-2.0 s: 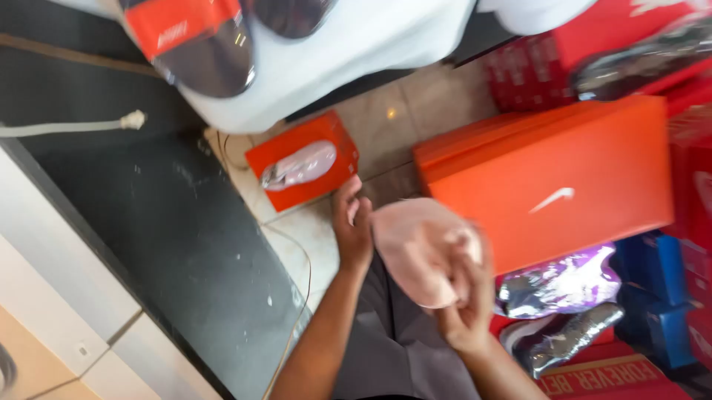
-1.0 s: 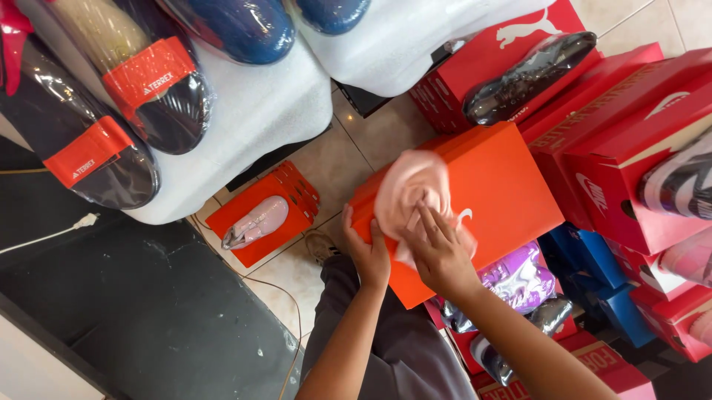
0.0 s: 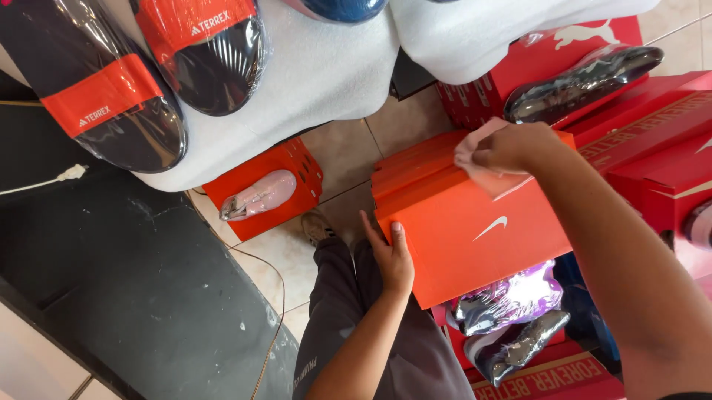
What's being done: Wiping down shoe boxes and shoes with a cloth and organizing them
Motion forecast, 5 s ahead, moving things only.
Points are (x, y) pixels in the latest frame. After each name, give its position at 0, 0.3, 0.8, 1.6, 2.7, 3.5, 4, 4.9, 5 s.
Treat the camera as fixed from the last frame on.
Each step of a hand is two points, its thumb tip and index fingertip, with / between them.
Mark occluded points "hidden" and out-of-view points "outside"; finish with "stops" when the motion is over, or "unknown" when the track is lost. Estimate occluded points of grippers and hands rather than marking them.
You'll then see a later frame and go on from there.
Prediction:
pink cloth: (487, 159) (381, 216) (556, 139) (458, 212) (489, 238) (462, 302) (410, 271) (403, 246) (430, 283)
orange Nike shoe box: (481, 220) (493, 218) (502, 211) (517, 193) (515, 191) (510, 197) (496, 207) (513, 194) (514, 193)
left hand: (400, 224)/(364, 211) (402, 230)/(376, 217) (394, 211)/(370, 197) (400, 197)/(373, 188) (404, 193)/(373, 190) (406, 264)/(394, 242) (394, 260)/(392, 243) (386, 226)/(421, 234) (405, 250)/(444, 265)
right hand: (476, 160)/(481, 158) (371, 220)/(367, 212) (570, 110)/(553, 120) (440, 259)/(439, 229) (504, 222)/(504, 217) (470, 321)/(455, 307) (468, 217)/(501, 179) (477, 209)/(510, 168) (478, 207)/(511, 167)

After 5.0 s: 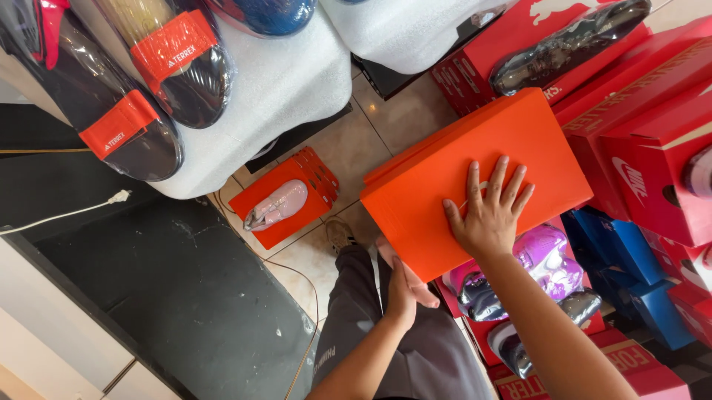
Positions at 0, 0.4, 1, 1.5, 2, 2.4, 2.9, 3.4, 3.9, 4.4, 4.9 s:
pink cloth: (409, 278) (366, 208) (489, 258) (522, 275) (534, 296) (537, 247) (514, 248) (482, 271) (480, 283) (432, 217) (379, 291)
orange Nike shoe box: (476, 187) (486, 190) (522, 242) (516, 271) (577, 287) (576, 280) (606, 287) (586, 280) (563, 271) (637, 267) (492, 217)
left hand: (384, 246)/(424, 261) (360, 194)/(373, 180) (478, 287)/(500, 265) (516, 339)/(547, 319) (521, 353)/(553, 346) (526, 303)/(562, 286) (497, 296)/(529, 291) (468, 325)/(505, 322) (476, 323)/(500, 327) (427, 214)/(440, 205) (377, 255)/(374, 258)
right hand: (444, 202)/(473, 164) (449, 207)/(475, 167) (560, 351)/(573, 294) (514, 355)/(535, 328) (523, 354)/(538, 319) (509, 352)/(525, 318) (512, 354)/(525, 317) (505, 352)/(514, 320) (522, 348)/(528, 318) (529, 337)/(544, 297) (502, 184)/(529, 164)

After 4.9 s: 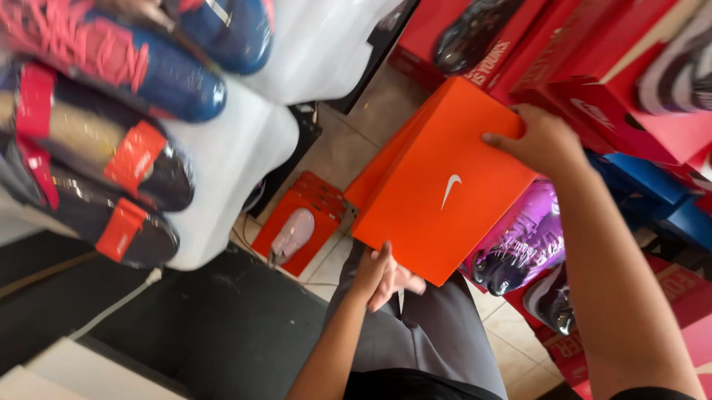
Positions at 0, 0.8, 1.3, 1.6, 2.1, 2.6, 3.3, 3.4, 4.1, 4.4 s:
pink cloth: (395, 283) outside (238, 349) (247, 333) (258, 325) (256, 330) (312, 264) (323, 245) (400, 167) (391, 202)
orange Nike shoe box: (447, 183) (306, 350) (274, 314) (282, 305) (289, 300) (310, 273) stops
orange Nike shoe box: (373, 178) (373, 178) (373, 178) (373, 178) (373, 178) (373, 178) (373, 178) (346, 227) (367, 220) (342, 248)
left hand: (382, 249)/(385, 252) (236, 370)/(258, 374) (241, 322)/(241, 333) (253, 305)/(253, 312) (260, 301)/(254, 308) (252, 313)/(249, 316) (278, 265)/(271, 254) (289, 250)/(281, 243) (296, 243)/(298, 242) (258, 268)/(273, 261)
right hand: (489, 143)/(515, 114) (342, 351)/(366, 307) (298, 307)/(316, 291) (304, 293)/(317, 281) (307, 286)/(322, 276) (314, 298)/(325, 287) (309, 308)/(313, 272) (310, 277)/(314, 242) (383, 168)/(407, 138) (383, 202)/(403, 177)

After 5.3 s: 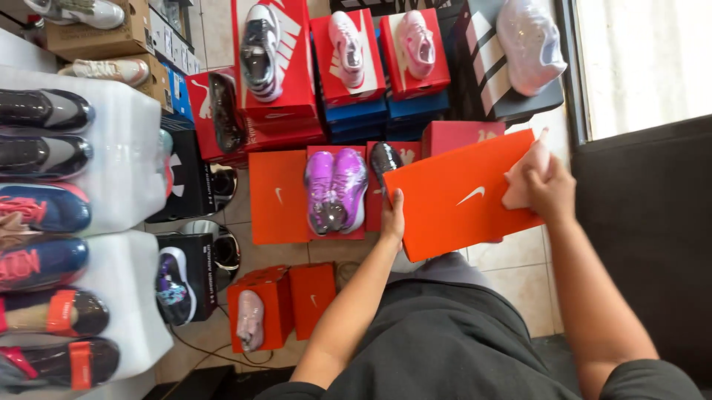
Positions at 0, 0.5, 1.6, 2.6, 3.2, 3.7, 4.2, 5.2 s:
pink cloth: (525, 176) (503, 174) (477, 165) (543, 159) (563, 192) (536, 194) (502, 263) (455, 143)
orange Nike shoe box: (467, 194) (454, 194) (474, 188) (464, 185) (457, 186) (465, 183) (475, 180) (475, 193)
left hand: (397, 189)/(397, 192) (411, 178)/(389, 182) (428, 177)/(405, 178) (440, 166)/(407, 177) (435, 173)/(407, 178) (443, 174)/(407, 179) (443, 188)/(405, 179) (484, 142)/(464, 139)
right hand: (528, 171)/(539, 157) (497, 206)/(490, 180) (465, 196)/(457, 167) (499, 179)/(525, 140) (555, 171)/(550, 178) (537, 177)/(551, 189) (494, 246)/(485, 250) (547, 185)/(589, 137)

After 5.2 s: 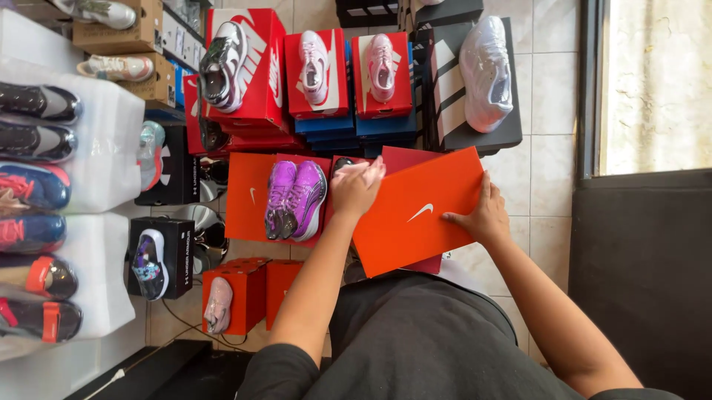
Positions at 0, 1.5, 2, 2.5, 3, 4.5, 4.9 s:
pink cloth: (362, 171) (359, 178) (363, 191) (471, 285) (430, 270) (472, 275) (438, 292)
orange Nike shoe box: (421, 212) (417, 214) (418, 223) (436, 261) (410, 260) (409, 251) (406, 252)
left hand: (383, 172)/(375, 167) (378, 190)/(361, 179) (385, 192)/(372, 188) (469, 327)/(490, 300) (427, 296)/(470, 278) (482, 311)/(501, 291) (425, 324)/(452, 334)
right hand: (442, 216)/(489, 173) (441, 217)/(489, 178) (448, 228)/(497, 185) (526, 319)/(499, 286) (502, 316)/(488, 296) (497, 320)/(487, 300) (492, 323)/(482, 304)

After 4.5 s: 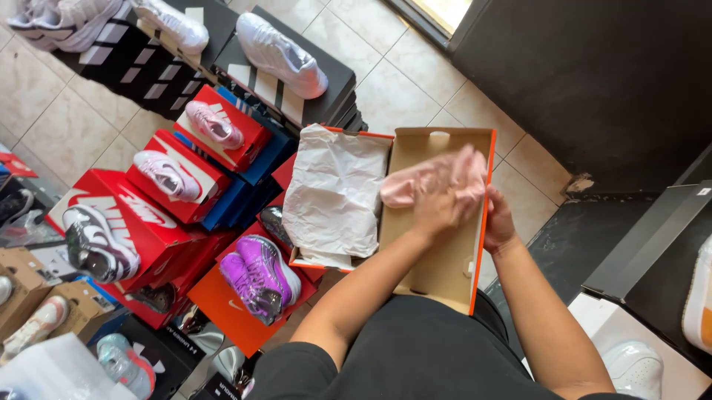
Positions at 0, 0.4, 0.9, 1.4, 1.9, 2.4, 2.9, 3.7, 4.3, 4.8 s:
pink cloth: (436, 181) (427, 218) (436, 187) (435, 170) (420, 152) (415, 159) (291, 225) (361, 269) (420, 360) outside
orange Nike shoe box: (389, 211) (390, 214) (388, 207) (390, 201) (390, 208) (397, 208) (375, 194) (352, 186) (379, 278) (366, 399)
left hand: (468, 197)/(466, 169) (444, 249)/(466, 234) (452, 222)/(471, 202) (456, 209)/(472, 183) (452, 173)/(460, 149) (438, 185)/(447, 162) (285, 228)/(291, 216) (337, 239)/(339, 251) (399, 342)/(376, 339) outside
right hand: (495, 189)/(475, 183) (496, 194)/(477, 189) (500, 195)/(484, 192) (500, 188)/(480, 183) (499, 192)/(480, 185) (502, 190)/(485, 182) (417, 165)/(430, 134) (362, 134)/(370, 127) (386, 239)/(367, 217) (362, 387)/(339, 360)

